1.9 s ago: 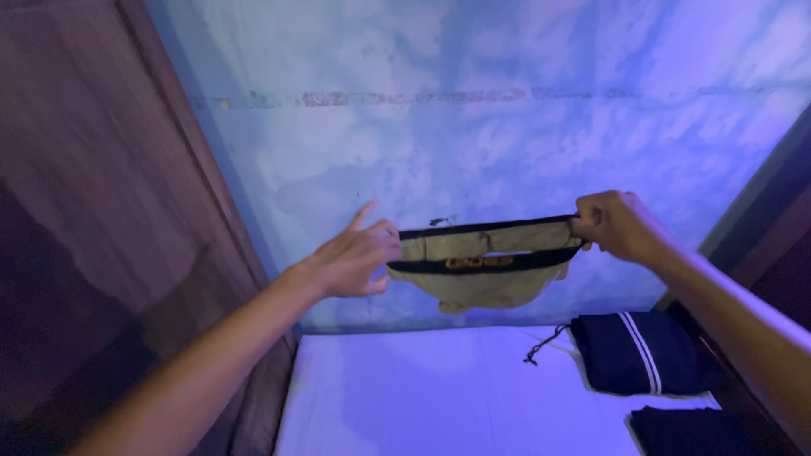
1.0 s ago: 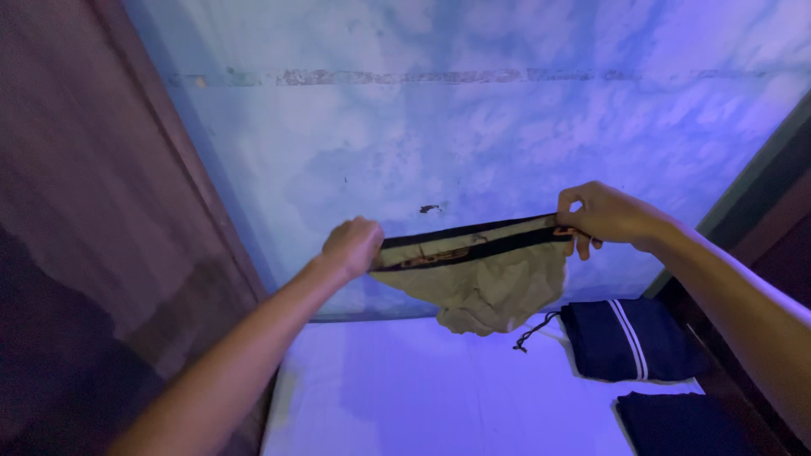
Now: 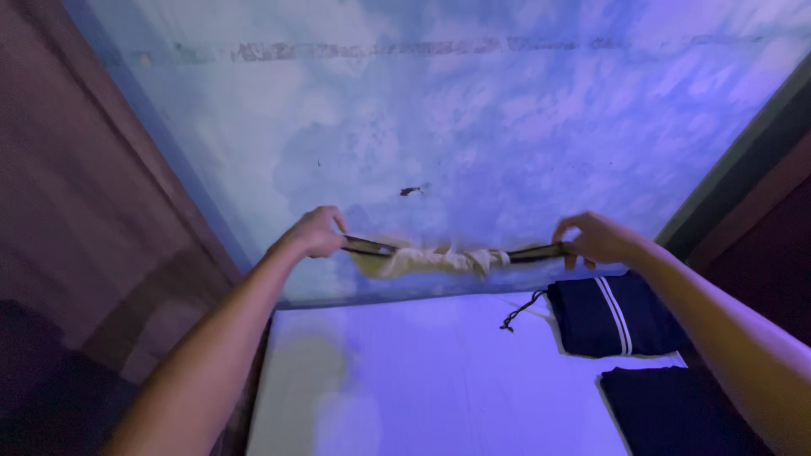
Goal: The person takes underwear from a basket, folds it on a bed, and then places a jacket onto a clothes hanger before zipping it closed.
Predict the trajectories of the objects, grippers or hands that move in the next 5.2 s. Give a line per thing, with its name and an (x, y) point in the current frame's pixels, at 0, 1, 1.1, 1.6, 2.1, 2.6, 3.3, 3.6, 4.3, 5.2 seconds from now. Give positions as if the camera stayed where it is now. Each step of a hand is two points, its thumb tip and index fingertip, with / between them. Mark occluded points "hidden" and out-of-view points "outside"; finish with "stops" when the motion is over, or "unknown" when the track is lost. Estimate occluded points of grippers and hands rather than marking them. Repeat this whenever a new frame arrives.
beige underwear with black waistband: (446, 260) (449, 214) (447, 182) (434, 266) (447, 299) (442, 325) (450, 391) (449, 387) (446, 388) (444, 395)
left hand: (346, 242)/(343, 230) (339, 210)/(337, 193) (338, 218)/(335, 201) (360, 242)/(356, 240) (378, 272)/(373, 273) (380, 350)/(374, 340) (398, 443)/(395, 424) (397, 423)/(393, 408) (413, 344)/(413, 339) (414, 371)/(406, 360)
right hand: (569, 228)/(561, 228) (553, 217)/(554, 218) (574, 198)/(575, 198) (536, 239)/(533, 248) (530, 267)/(522, 263) (526, 329)/(523, 320) (520, 435)/(518, 419) (507, 402)/(508, 386) (452, 340)/(456, 336) (457, 360)/(464, 351)

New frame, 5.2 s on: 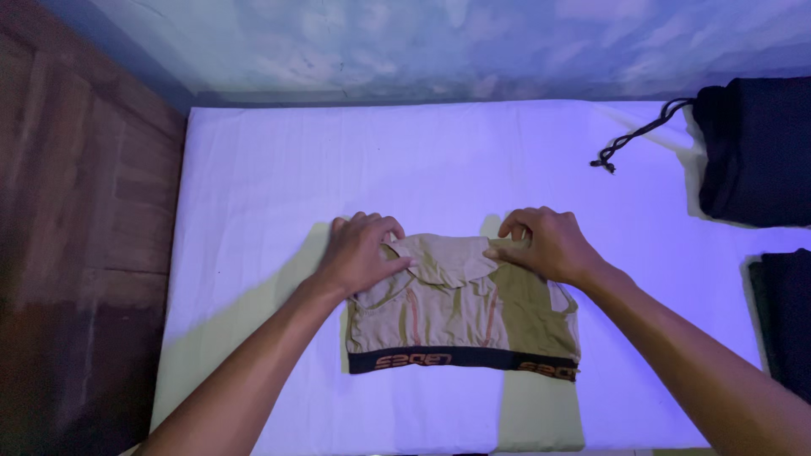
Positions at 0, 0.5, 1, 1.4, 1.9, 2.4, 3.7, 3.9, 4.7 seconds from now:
beige underwear with black waistband: (459, 308) (458, 311) (456, 325) (465, 334) (459, 334) (476, 340) (431, 339) (413, 340) (453, 332)
left hand: (409, 261)/(396, 240) (387, 304)/(388, 300) (377, 337)/(383, 332) (390, 366)/(390, 351) (461, 345)/(424, 284) (470, 360)/(446, 298) (428, 327)/(412, 309) (363, 329)/(318, 313) (472, 359)/(455, 321)
right hand: (493, 251)/(509, 234) (531, 308)/(534, 300) (537, 351)/(532, 336) (539, 383)/(534, 367) (455, 337)/(475, 281) (582, 333)/(598, 301) (469, 378)/(451, 343) (464, 375)/(441, 339) (467, 358)/(469, 320)

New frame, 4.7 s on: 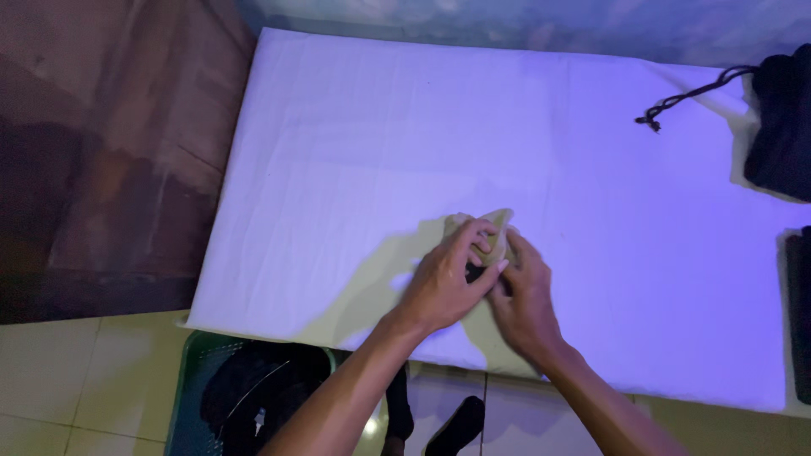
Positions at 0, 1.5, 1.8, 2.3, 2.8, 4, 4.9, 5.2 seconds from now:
beige underwear with black waistband: (484, 243) (597, 254) (670, 285) outside outside outside hidden hidden
left hand: (500, 267)/(489, 231) (600, 247)/(605, 230) (671, 268)/(668, 252) outside outside outside (776, 285)/(809, 211) (401, 437)/(359, 385)
right hand: (491, 275)/(499, 241) (617, 250)/(643, 209) (686, 282)/(678, 275) outside outside outside (795, 271)/outside (462, 377)/(472, 290)

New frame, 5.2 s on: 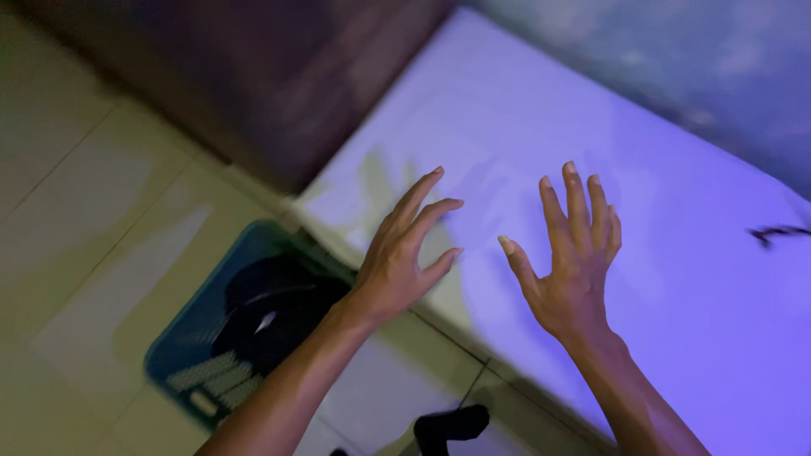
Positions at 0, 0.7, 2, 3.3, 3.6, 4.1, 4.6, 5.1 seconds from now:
black jacket with white lettering: (272, 329) (272, 329) (241, 337) outside outside outside outside hidden
left hand: (458, 254)/(459, 204) (78, 427)/(54, 400) (177, 343)/(202, 351) unknown
right hand: (505, 245)/(545, 184) (129, 362)/(118, 328) (144, 411)/(155, 403) unknown

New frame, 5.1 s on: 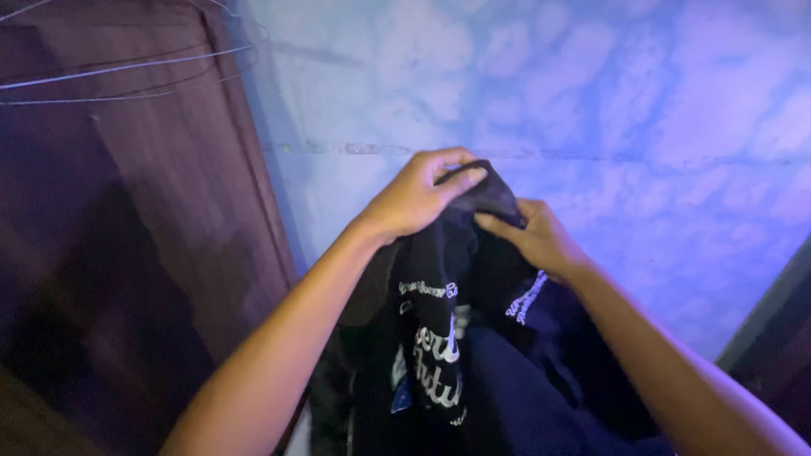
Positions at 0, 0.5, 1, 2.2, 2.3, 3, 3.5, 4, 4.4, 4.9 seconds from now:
black jacket with white lettering: (488, 342) (476, 318) (486, 323) (437, 393) (437, 390) (441, 386) (447, 380) (445, 382) (449, 378) (445, 383)
left hand: (485, 177)/(489, 182) (413, 279)/(407, 268) (425, 209)/(427, 195) (393, 326)/(395, 317) (396, 323)/(400, 312) (395, 321)/(399, 313) (409, 321)/(413, 312) (441, 328)/(439, 306) (408, 316)/(409, 291) (421, 317)/(425, 304)
right hand: (480, 229)/(479, 201) (539, 182)/(542, 180) (576, 254)/(601, 204) (446, 347)/(450, 326) (446, 351)/(448, 323) (447, 342)/(450, 322) (443, 334)/(438, 311) (456, 319)/(460, 305) (442, 331)/(450, 310) (459, 322)/(461, 307)

